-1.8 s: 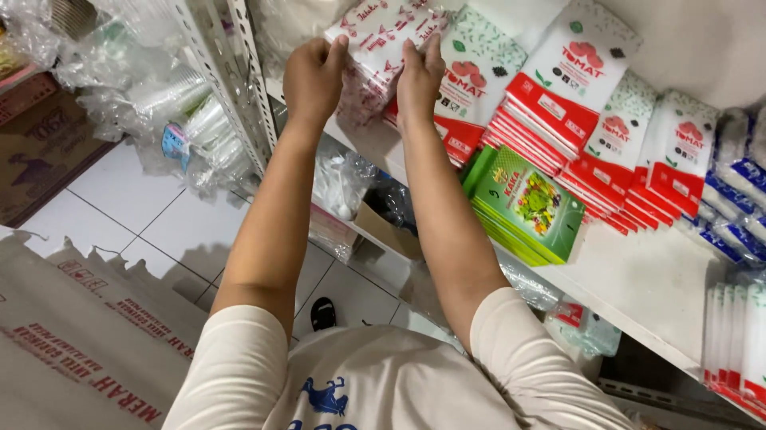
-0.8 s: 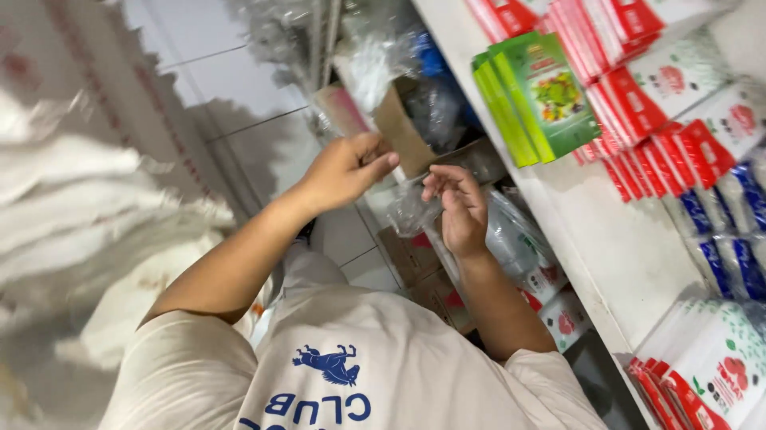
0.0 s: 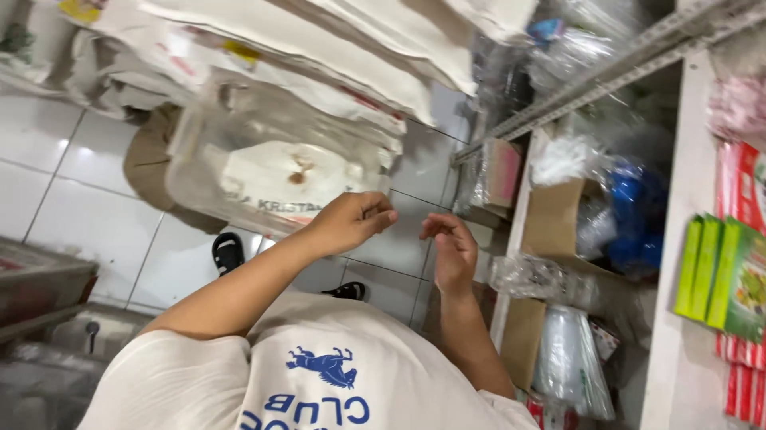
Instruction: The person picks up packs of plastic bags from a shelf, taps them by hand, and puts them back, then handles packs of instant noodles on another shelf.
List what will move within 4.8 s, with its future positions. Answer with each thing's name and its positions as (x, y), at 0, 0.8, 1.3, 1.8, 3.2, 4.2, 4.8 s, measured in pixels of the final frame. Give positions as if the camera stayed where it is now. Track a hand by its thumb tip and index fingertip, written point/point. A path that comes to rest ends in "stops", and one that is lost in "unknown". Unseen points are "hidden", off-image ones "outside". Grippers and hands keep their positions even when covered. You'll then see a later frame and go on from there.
white plastic bag pack with red print: hidden outside outside outside outside (187, 136) (256, 110)
left hand: (396, 217)/(390, 221) (177, 170)/(184, 178) (133, 154)/(148, 163) (4, 144)/(25, 156) outside/(2, 36) (145, 78)/(207, 80) (264, 208)/(292, 147)
right hand: (439, 235)/(433, 217) (257, 188)/(246, 171) (222, 149)/(216, 142) (148, 114)/(152, 112) outside (187, 135)/(224, 84) (302, 166)/(289, 109)

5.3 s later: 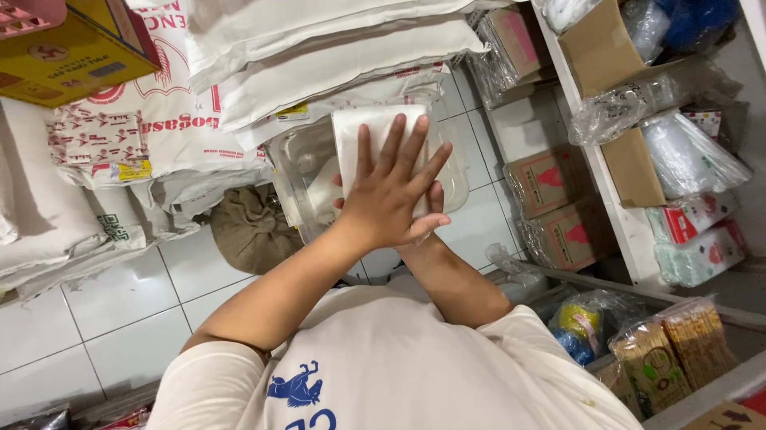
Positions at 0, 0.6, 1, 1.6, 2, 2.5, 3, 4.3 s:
white plastic bag pack with red print: (383, 167) (557, 189) (645, 191) (716, 127) outside outside outside hidden
left hand: (447, 214)/(438, 137) (522, 147)/(559, 139) (609, 177)/(614, 173) (650, 105)/(657, 104) outside outside outside (516, 157)/(514, 156)
right hand: (443, 190)/(409, 133) (548, 235)/(536, 192) (696, 194)/(682, 164) outside/(761, 141) outside outside outside (585, 145)/(583, 129)

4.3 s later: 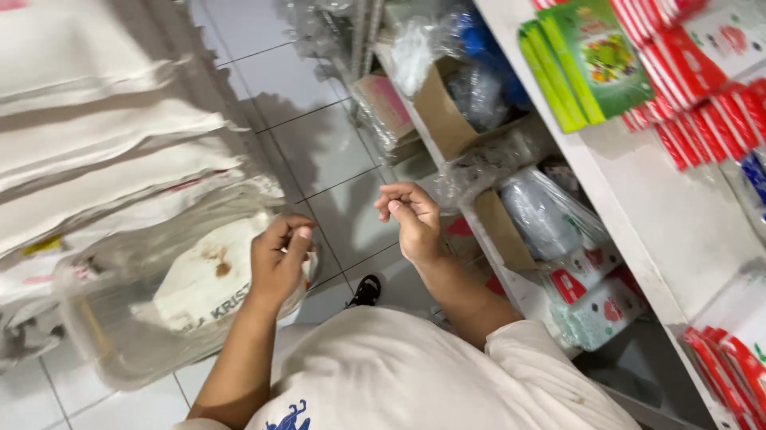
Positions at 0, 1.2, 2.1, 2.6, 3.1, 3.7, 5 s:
white plastic bag pack with red print: hidden outside outside outside outside outside (93, 276)
left hand: (307, 228)/(312, 226) (132, 321)/(149, 319) (21, 315)/(38, 306) (38, 273)/(43, 270) (51, 297)/(59, 286) outside (86, 241)/(170, 228)
right hand: (395, 204)/(386, 190) (203, 278)/(191, 272) (129, 278)/(126, 272) (66, 248)/(65, 222) (96, 282)/(104, 268) (100, 317)/(106, 294) (159, 255)/(189, 200)

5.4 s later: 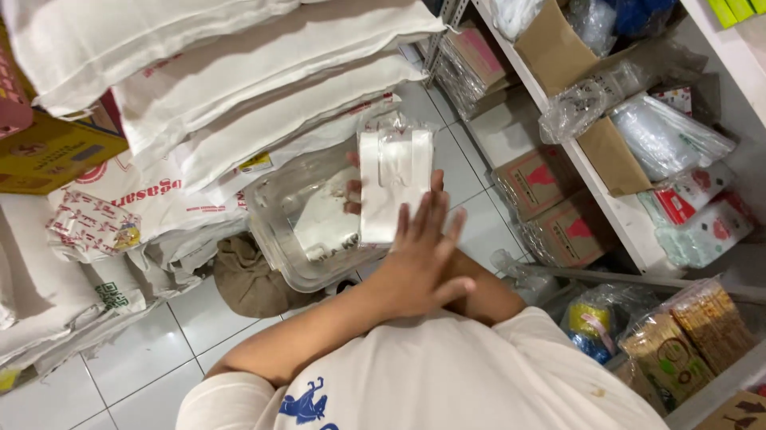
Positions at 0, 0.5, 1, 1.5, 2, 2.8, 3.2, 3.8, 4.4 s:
white plastic bag pack with red print: (395, 185) (532, 150) (630, 107) (694, 73) outside outside outside stops
left hand: (470, 282)/(455, 211) (524, 162)/(498, 99) (637, 157)/(622, 95) (663, 151)/(673, 93) outside outside outside outside (436, 113)/(445, 123)
right hand: (432, 165)/(366, 157) (556, 147)/(510, 111) (626, 115)/(587, 83) (645, 84)/(609, 68) outside outside outside outside (493, 87)/(483, 78)

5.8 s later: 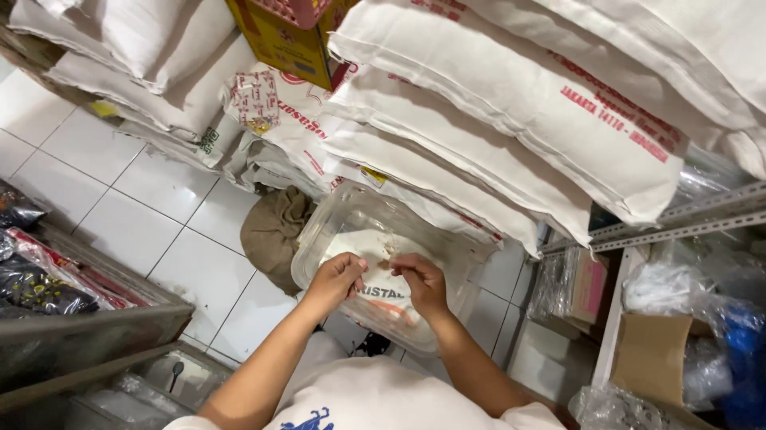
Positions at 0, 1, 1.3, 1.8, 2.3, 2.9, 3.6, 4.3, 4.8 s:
white plastic bag pack with red print: (254, 97) (254, 97) (254, 97) (266, 102) (216, 135) (342, 193) (410, 256) (434, 238) (422, 243)
left hand: (362, 263)/(363, 273) (225, 152)/(230, 158) (248, 124)/(254, 120) (261, 121)/(261, 129) (197, 121)/(258, 133) (329, 173)/(373, 181) (391, 219)/(434, 235) (438, 294)/(479, 252) (421, 322)/(461, 275)
right hand: (402, 268)/(393, 264) (286, 162)/(284, 155) (296, 136)/(304, 130) (282, 128)/(292, 130) (251, 189)/(261, 184) (302, 223)/(333, 174) (417, 244)/(459, 216) (471, 278)/(475, 229) (435, 308)/(465, 257)

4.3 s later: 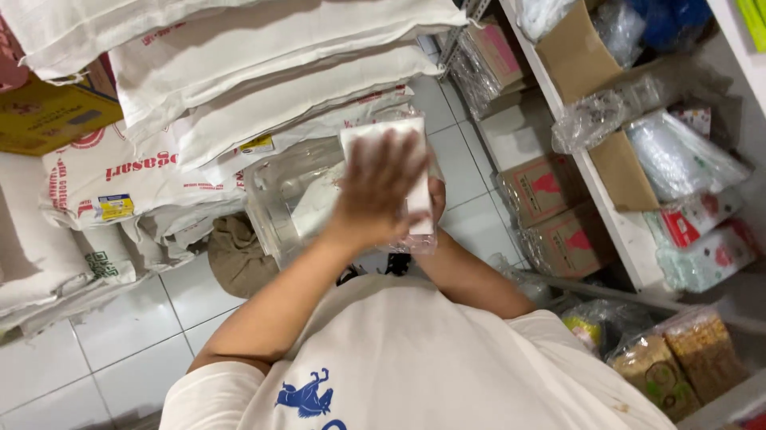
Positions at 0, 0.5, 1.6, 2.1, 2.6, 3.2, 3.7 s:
white plastic bag pack with red print: (389, 179) (393, 192) (683, 155) (711, 91) outside outside outside
left hand: (432, 212)/(430, 151) (440, 243)/(434, 181) (599, 185)/(595, 185) (609, 120)/(611, 116) outside outside outside
right hand: (443, 176)/(409, 135) (440, 225)/(424, 166) (655, 177)/(646, 168) (703, 128)/(693, 120) outside outside outside

